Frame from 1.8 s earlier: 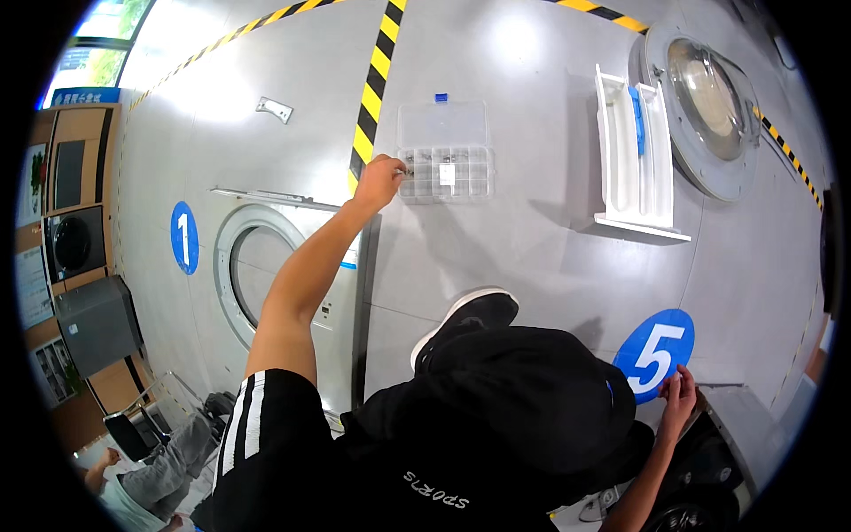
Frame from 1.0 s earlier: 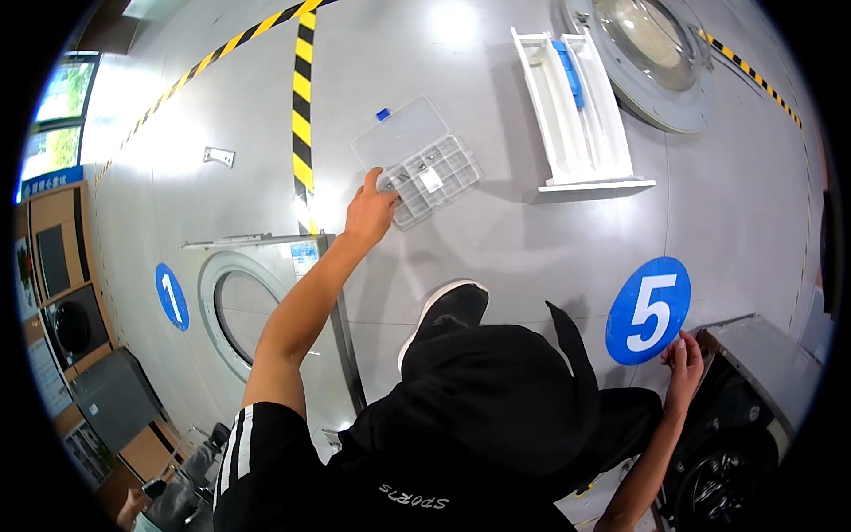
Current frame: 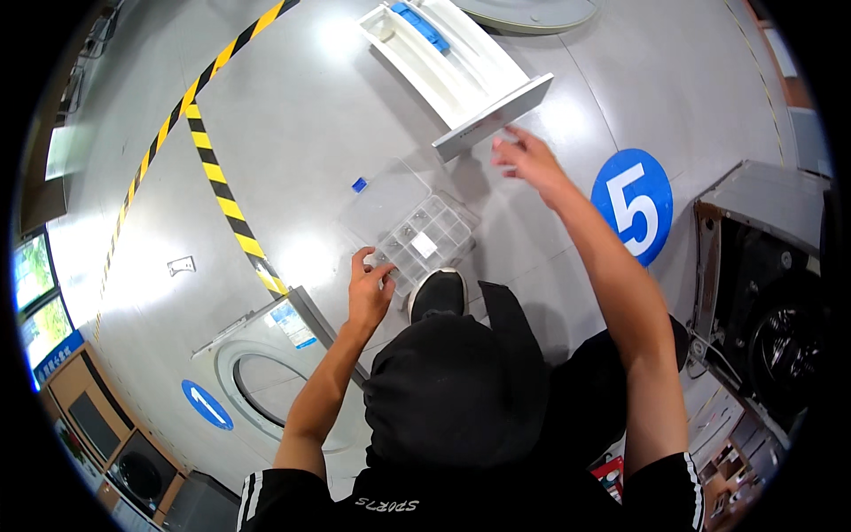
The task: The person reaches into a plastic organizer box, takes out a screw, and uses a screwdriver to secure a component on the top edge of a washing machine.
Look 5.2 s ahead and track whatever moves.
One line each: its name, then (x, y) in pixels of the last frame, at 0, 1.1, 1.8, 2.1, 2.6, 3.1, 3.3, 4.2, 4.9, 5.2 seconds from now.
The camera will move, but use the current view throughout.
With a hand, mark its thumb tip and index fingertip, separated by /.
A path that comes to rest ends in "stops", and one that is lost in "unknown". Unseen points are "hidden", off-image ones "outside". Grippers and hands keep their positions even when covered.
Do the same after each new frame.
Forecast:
clear plastic organizer box: (412, 230) (565, 258) (625, 302) (624, 310) (602, 278) (607, 263) (608, 259) (623, 316) stops
yellow and black screwdriver: hidden hidden hidden hidden hidden hidden hidden hidden (617, 528) (629, 383)
left hand: (387, 280)/(391, 267) (522, 273)/(532, 262) (602, 290)/(609, 285) (597, 290)/(605, 285) (580, 262)/(583, 257) (584, 243)/(586, 236) (582, 239)/(584, 232) (604, 305)/(608, 301) stops
right hand: (490, 152)/(501, 139) (605, 271)/(600, 252) (624, 328)/(628, 322) (620, 349)/(627, 343) (619, 491)/(624, 490) outside outside outside (631, 529)/(629, 527) (629, 382)/(626, 381)

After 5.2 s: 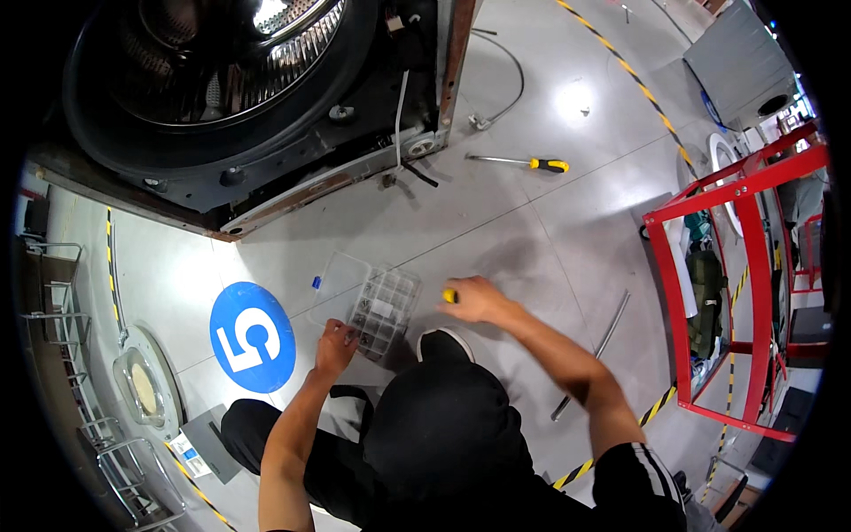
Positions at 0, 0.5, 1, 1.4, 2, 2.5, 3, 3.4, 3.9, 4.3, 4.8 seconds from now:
yellow and black screwdriver: (451, 295) (406, 295) (405, 289) (466, 291) (398, 340) (396, 326) (382, 298) (401, 301) (434, 286) (434, 297) (438, 298)
left hand: (354, 341)/(352, 333) (350, 342)/(347, 336) (350, 341)/(348, 333) (349, 340)/(346, 336) (347, 338)/(346, 333) (343, 339)/(344, 330) (344, 339)/(345, 330) (343, 343)/(343, 333) (338, 214)/(334, 199) (374, 148)/(365, 140) (381, 152)/(369, 141)
right hand: (440, 307)/(452, 295) (401, 301)/(412, 282) (399, 294)/(409, 278) (473, 241)/(468, 232) (440, 308)/(422, 320) (437, 300)/(423, 313) (414, 311)/(405, 312) (399, 332)/(387, 313) (425, 308)/(424, 302) (426, 312)/(423, 309) (427, 314)/(427, 308)

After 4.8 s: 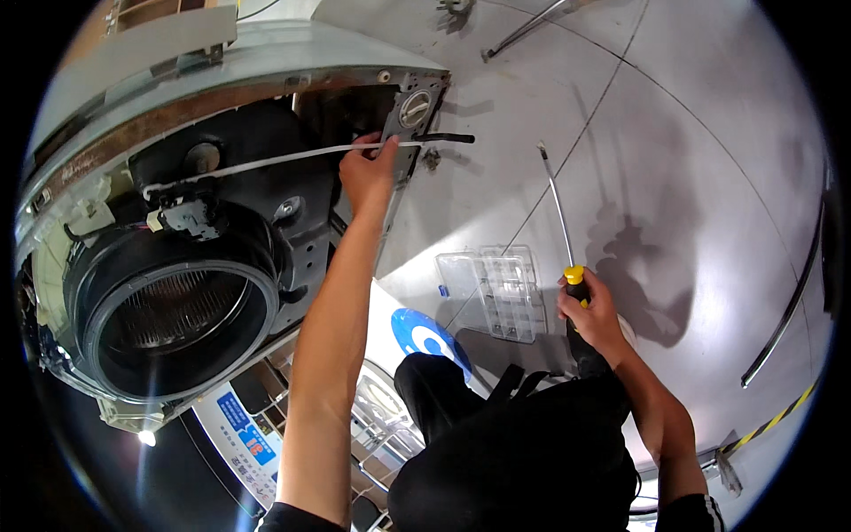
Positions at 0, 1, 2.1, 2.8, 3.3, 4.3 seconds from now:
yellow and black screwdriver: (572, 266) (582, 260) (575, 265) (572, 266) (570, 265) (555, 256)
left hand: (395, 140)/(378, 136) (418, 148)/(394, 144) (405, 143)/(402, 137) (406, 145)/(402, 141) (406, 146)/(401, 140) (402, 146)/(395, 141)

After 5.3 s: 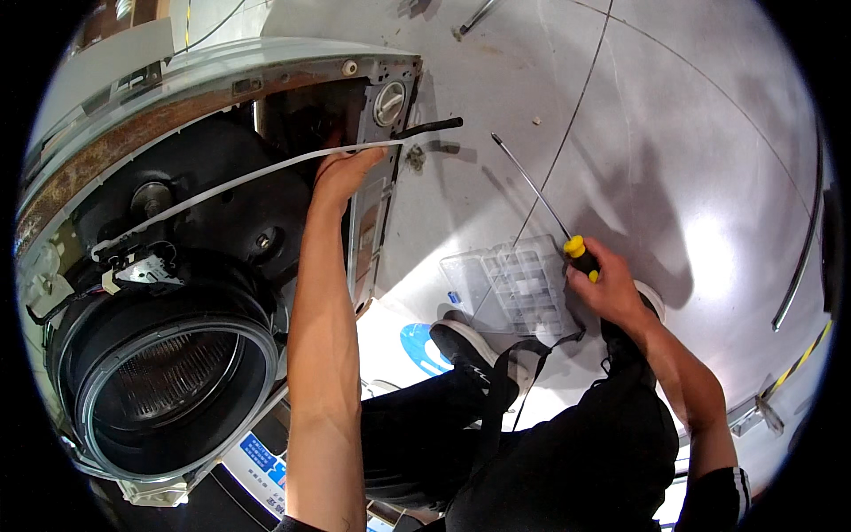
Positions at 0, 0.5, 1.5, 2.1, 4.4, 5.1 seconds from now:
clear plastic organizer box: (509, 287) (509, 287) (509, 287) (509, 287) (523, 241) (520, 239)
yellow and black screwdriver: (568, 238) (568, 239) (566, 240) (569, 236) (604, 205) (606, 201)
left hand: (390, 151)/(376, 154) (383, 149)/(361, 139) (384, 151)/(367, 143) (384, 155)/(362, 143) (524, 238)/(523, 238) (512, 296)/(505, 297)
right hand: (573, 273)/(576, 251) (573, 273)/(577, 250) (573, 272)/(578, 255) (573, 271)/(578, 252) (595, 236)/(601, 226) (598, 235)/(602, 224)

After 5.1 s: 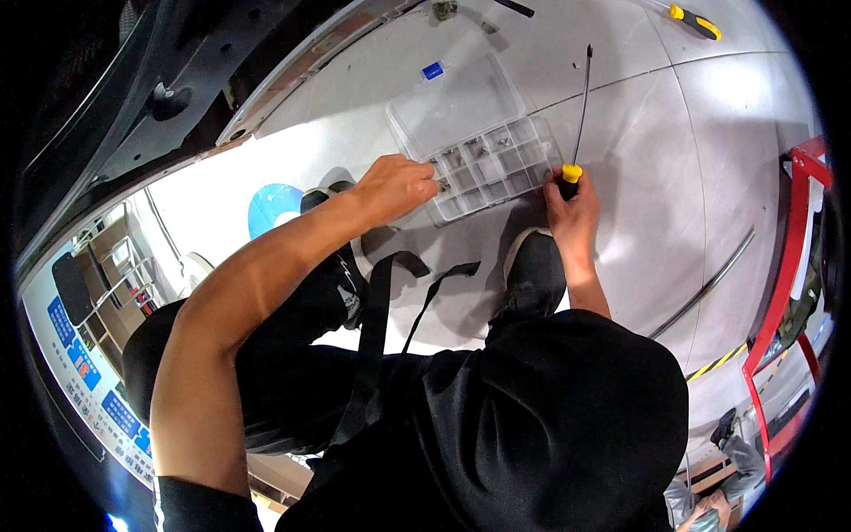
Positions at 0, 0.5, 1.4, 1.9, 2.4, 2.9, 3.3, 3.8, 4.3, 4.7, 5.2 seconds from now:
clear plastic organizer box: (473, 144) (475, 142) (476, 136) (478, 129) (477, 132) (479, 133) (481, 134) (487, 131) (503, 137) (631, 143) (664, 146)
yellow and black screwdriver: (574, 162) (572, 163) (558, 162) (559, 163) (559, 162) (568, 163) (573, 165) (571, 167) (585, 172) (700, 204) (722, 214)
small metal screw: hidden hidden hidden hidden hidden (451, 157) hidden hidden hidden hidden (482, 112)
left hand: (429, 194)/(421, 192) (425, 199)/(428, 201) (425, 194)/(427, 191) (417, 179)/(420, 175) (418, 170)/(412, 163) (446, 155)/(454, 137) (438, 163)/(439, 157) (436, 186)/(434, 183) (447, 184)/(450, 180) (520, 139)/(515, 141) (475, 102)/(471, 102)
right hand: (550, 183)/(556, 177) (548, 183)/(558, 177) (547, 184)/(557, 178) (544, 189)/(558, 179) (541, 191)/(556, 178) (548, 190)/(559, 182) (552, 187)/(561, 181) (549, 190)/(559, 184) (561, 197)/(576, 188) (676, 208)/(677, 208) (706, 208)/(704, 209)

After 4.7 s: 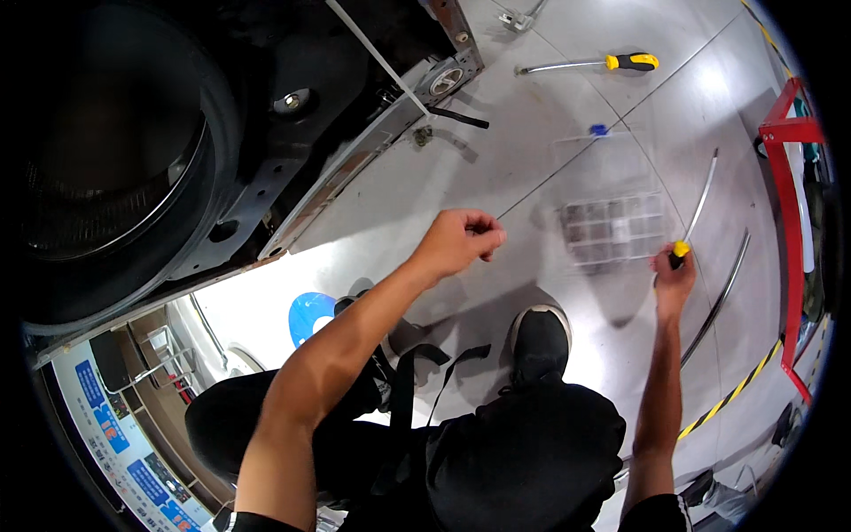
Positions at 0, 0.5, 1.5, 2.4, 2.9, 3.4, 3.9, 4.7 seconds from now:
clear plastic organizer box: (609, 206) (642, 196) (647, 186) stops
yellow and black screwdriver: (686, 237) (713, 235) (529, 269) (509, 260) (502, 224) (551, 233) (557, 229) (507, 209)
small metal screw: hidden (467, 221) (453, 181) (434, 173) (426, 126) (500, 132) (510, 126) (441, 119)
left hand: (502, 236)/(499, 238) (460, 214)/(458, 214) (439, 173)/(445, 172) (423, 166)/(431, 168) (405, 115)/(427, 126) (501, 212)/(507, 205) (513, 210)/(515, 198) (412, 117)/(383, 105)
right hand: (664, 249)/(666, 249) (695, 237)/(695, 238) (536, 293)/(543, 271) (524, 282)/(513, 263) (515, 246)/(511, 221) (556, 254)/(556, 234) (562, 248)/(562, 230) (517, 231)/(521, 208)

